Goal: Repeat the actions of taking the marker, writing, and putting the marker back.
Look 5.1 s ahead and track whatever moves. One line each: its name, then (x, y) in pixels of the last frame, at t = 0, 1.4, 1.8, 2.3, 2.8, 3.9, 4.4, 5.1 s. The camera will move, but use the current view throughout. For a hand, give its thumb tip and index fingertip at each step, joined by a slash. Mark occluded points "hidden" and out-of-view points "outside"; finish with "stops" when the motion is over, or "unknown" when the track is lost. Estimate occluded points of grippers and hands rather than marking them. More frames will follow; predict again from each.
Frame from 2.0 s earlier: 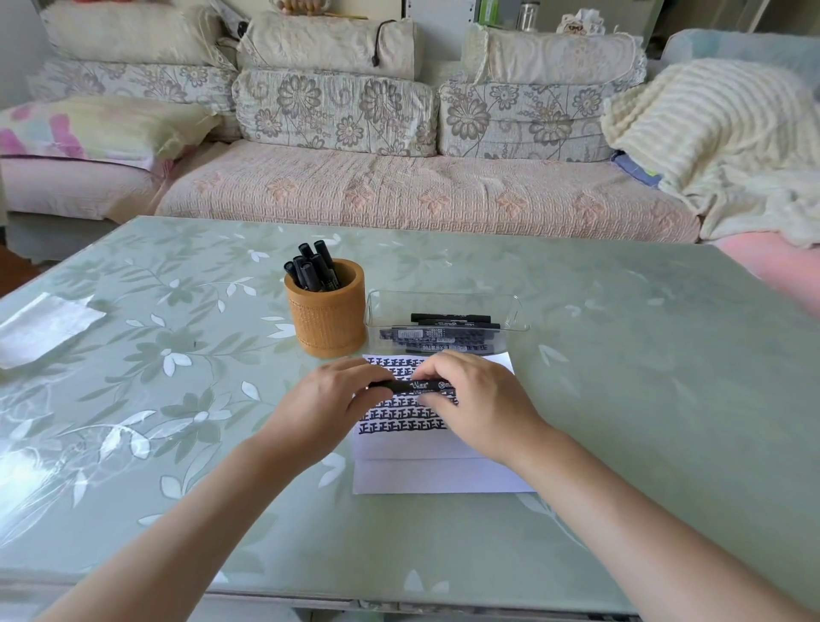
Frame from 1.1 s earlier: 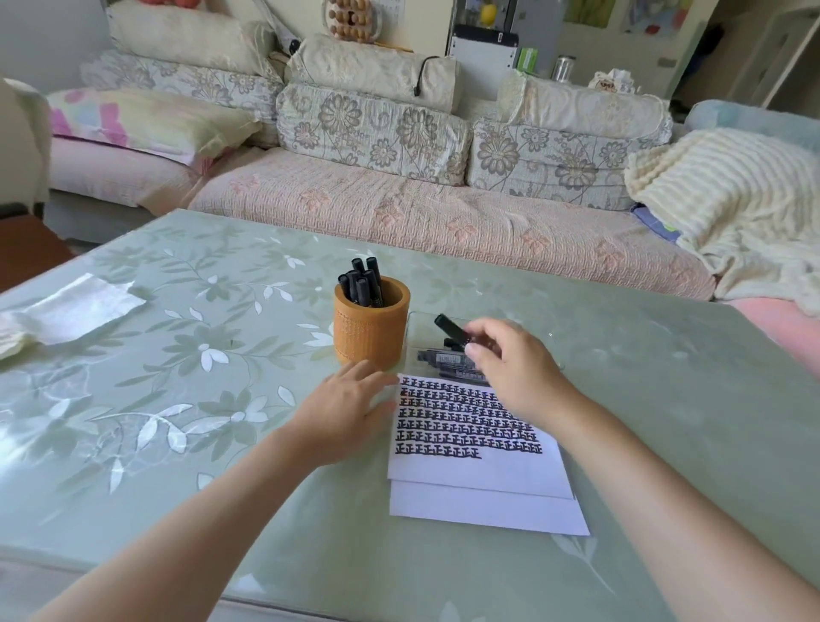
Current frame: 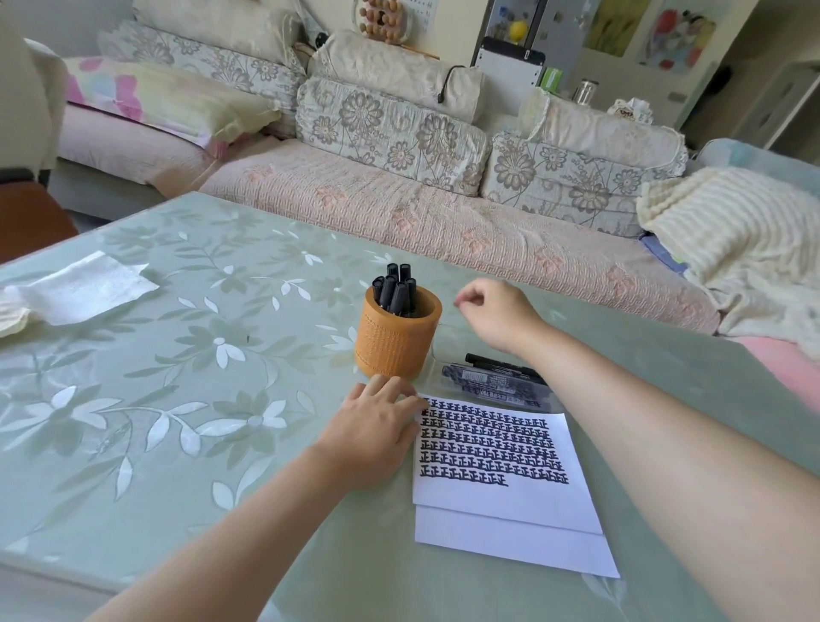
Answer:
black marker: hidden (505, 430) (511, 422) (559, 402) (529, 438) (523, 435) (539, 431) (579, 474)
black marker cap: hidden hidden (572, 432) (569, 369) (526, 431) (471, 394) (405, 406) (417, 400)
left hand: (418, 416)/(427, 406) (479, 433)/(480, 419) (467, 413)/(468, 407) (517, 409)/(508, 408) (510, 427)/(505, 419) (460, 392)/(450, 387) (401, 406)/(396, 398) (504, 532)/(509, 504)
right hand: (459, 304)/(450, 304) (490, 436)/(503, 417) (524, 437)/(527, 421) (552, 385)/(540, 386) (523, 437)/(542, 459) (520, 429)/(536, 452) (537, 439)/(523, 423) (542, 470)/(550, 464)

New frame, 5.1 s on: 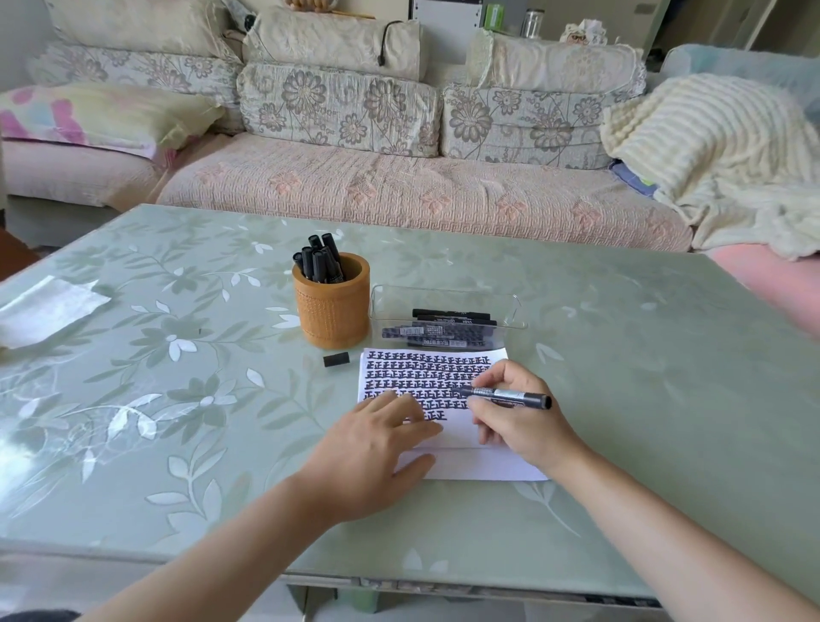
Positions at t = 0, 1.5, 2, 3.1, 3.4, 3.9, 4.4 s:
black marker: (505, 396) (499, 412) (497, 413) (465, 387) (441, 365) (452, 356) (436, 368)
black marker cap: (336, 359) (336, 359) (336, 359) (340, 355) (341, 359) (385, 358) (397, 367)
left hand: (432, 456)/(439, 433) (429, 453)/(435, 438) (429, 453)/(435, 437) (341, 363)/(342, 346) (331, 364)/(340, 349) (378, 365)/(388, 354) (391, 374)/(404, 364)
right hand: (473, 399)/(478, 393) (464, 413)/(484, 414) (460, 416)/(481, 418) (467, 368)/(438, 376) (441, 374)/(437, 351) (450, 361)/(443, 348) (439, 370)/(434, 361)

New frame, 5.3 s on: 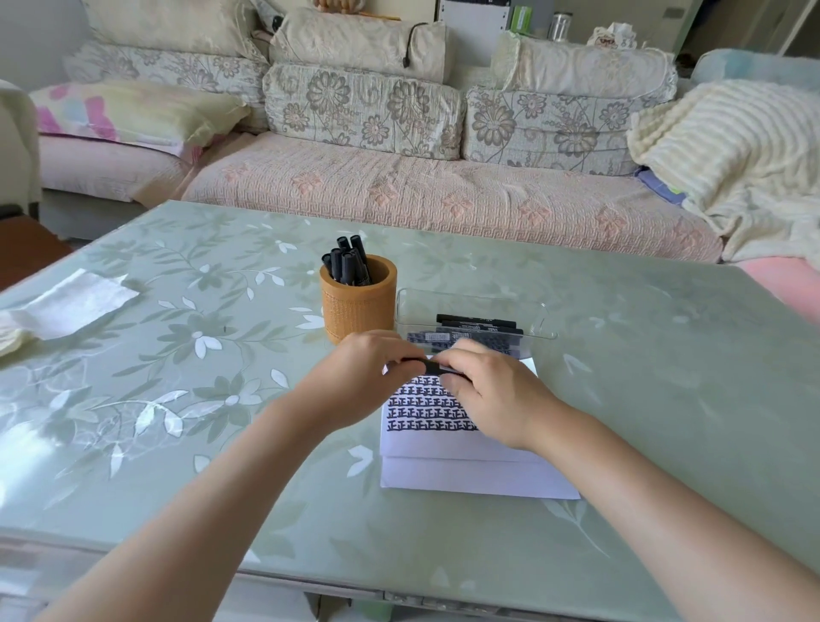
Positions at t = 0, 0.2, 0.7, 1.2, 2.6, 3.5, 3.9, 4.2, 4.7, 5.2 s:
black marker: (438, 369) (435, 339) (378, 236) hidden hidden hidden hidden hidden hidden hidden
black marker cap: (413, 364) (407, 328) (382, 205) hidden hidden hidden hidden hidden hidden hidden
black marker: hidden hidden hidden hidden hidden (479, 317) (520, 366) (508, 383) (504, 396) (493, 394)
black marker cap: hidden hidden hidden hidden hidden (516, 306) (514, 324) (492, 367) (487, 390) (477, 389)
left hand: (419, 361)/(428, 367) (383, 293)/(391, 289) (356, 258)/(326, 219) (371, 266)/(377, 217) (435, 328)/(445, 308) (451, 327)/(459, 317) (468, 364)/(476, 348) (480, 374)/(501, 346) (489, 391)/(481, 389) (479, 387)/(468, 388)
right hand: (442, 370)/(423, 358) (436, 343)/(417, 330) (377, 234)/(375, 225) (381, 271)/(367, 272) (450, 318)/(472, 339) (490, 321)/(490, 307) (512, 342)/(493, 333) (497, 379)/(508, 402) (500, 391)/(512, 417) (490, 388)/(490, 400)

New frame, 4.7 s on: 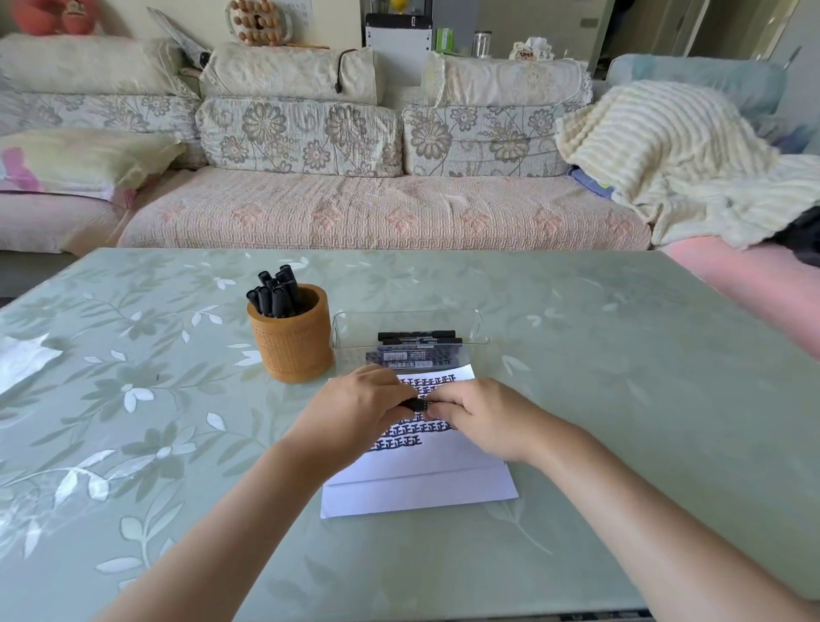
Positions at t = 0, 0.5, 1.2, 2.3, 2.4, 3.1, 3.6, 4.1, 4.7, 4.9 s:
black marker: (433, 407) (421, 406) (442, 395) (467, 407) (474, 416) (468, 429) (468, 433) (469, 431) (484, 414) (470, 397)
black marker cap: (413, 404) (401, 404) (319, 393) (295, 402) stops
left hand: (415, 404)/(413, 402) (403, 402)/(398, 404) (326, 396)/(332, 386) (410, 482)/(414, 472) (409, 488)/(416, 472) (412, 486)/(417, 471) (412, 484)/(416, 472) (411, 484)/(417, 470) (411, 485)/(418, 471) (401, 468)/(413, 448)
right hand: (429, 402)/(442, 426) (418, 401)/(422, 412) (449, 394)/(454, 417) (440, 409)/(437, 399) (438, 421)/(442, 417) (432, 433)/(450, 435) (436, 439)/(452, 437) (435, 438)/(451, 438) (441, 422)/(457, 423) (437, 404)/(435, 400)

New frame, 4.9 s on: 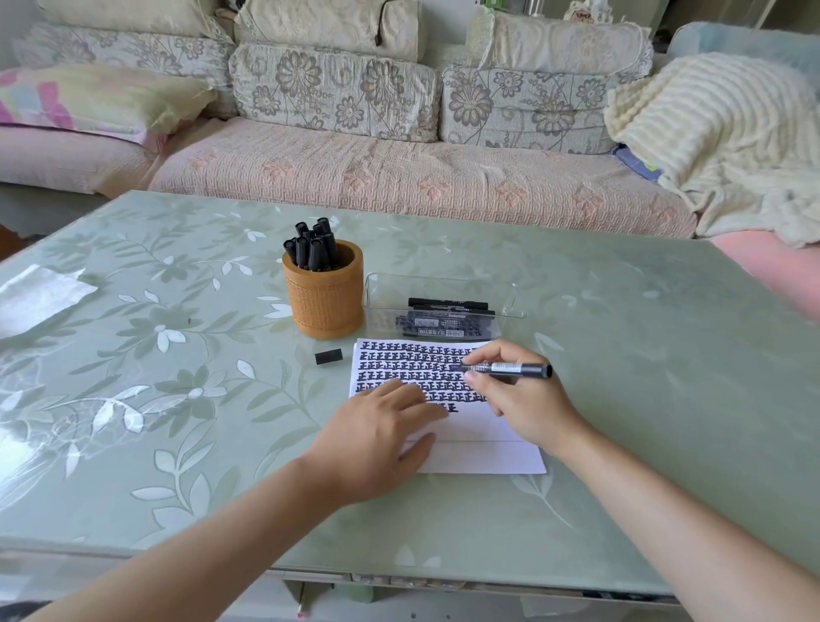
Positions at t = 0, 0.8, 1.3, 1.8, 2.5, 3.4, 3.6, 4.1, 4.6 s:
black marker: (506, 369) (454, 356) (443, 353) (434, 362) (416, 361) (373, 243) (337, 210) (336, 241) hidden
black marker cap: (328, 357) (324, 354) (372, 354) (382, 362) (384, 359) (350, 209) (333, 174) hidden hidden
left hand: (431, 433)/(443, 415) (325, 352)/(333, 340) (374, 362)/(374, 352) (387, 366)/(389, 357) (378, 364)/(392, 352) (293, 266)/(273, 246) (292, 256)/(288, 239) (301, 234)/(301, 224) (316, 229)/(317, 199)
right hand: (470, 373)/(470, 369) (452, 371)/(449, 348) (443, 359)/(434, 345) (438, 367)/(431, 355) (414, 367)/(413, 356) (373, 236)/(364, 231) (341, 206)/(339, 206) (331, 258)/(341, 256) (395, 264)/(383, 270)

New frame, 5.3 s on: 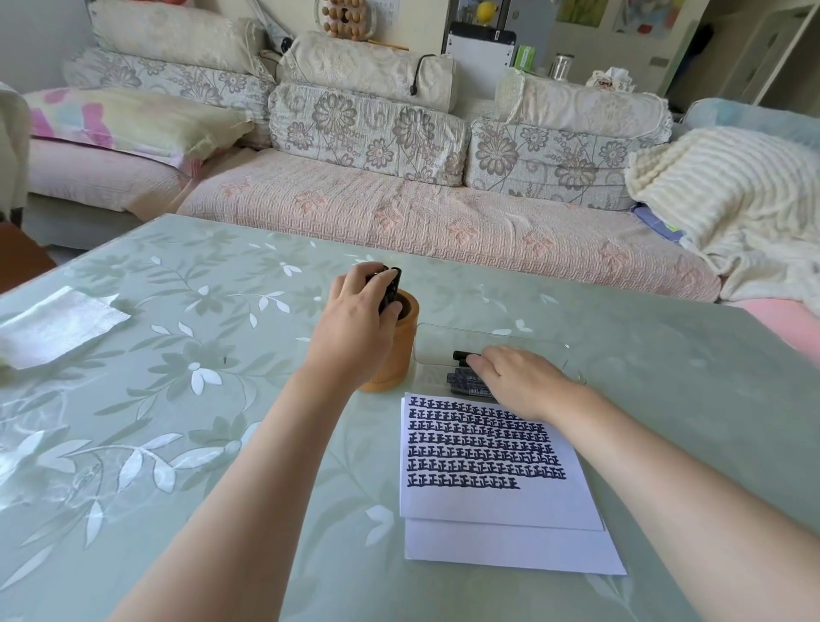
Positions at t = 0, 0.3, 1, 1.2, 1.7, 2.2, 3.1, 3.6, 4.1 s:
black marker: hidden (485, 360) (523, 430) (525, 427) (580, 436) (526, 457) (517, 440) (511, 444) (521, 428)
black marker cap: hidden hidden (570, 449) (582, 447) (580, 387) (507, 451) (503, 437) (496, 443) (391, 419)
left hand: (393, 301)/(391, 270) (399, 303)/(399, 269) (496, 419)/(497, 413) (480, 416)/(485, 408) (505, 442)/(505, 418) (510, 458)/(511, 445) (501, 430)/(487, 434) (482, 430)/(465, 447) (396, 417)/(402, 402)
right hand: (471, 355)/(489, 382) (492, 346)/(487, 353) (542, 451)/(534, 430) (544, 448)/(545, 432) (572, 404)/(552, 405) (522, 455)/(534, 480) (517, 444)/(517, 439) (511, 449)/(505, 442) (534, 427)/(508, 408)

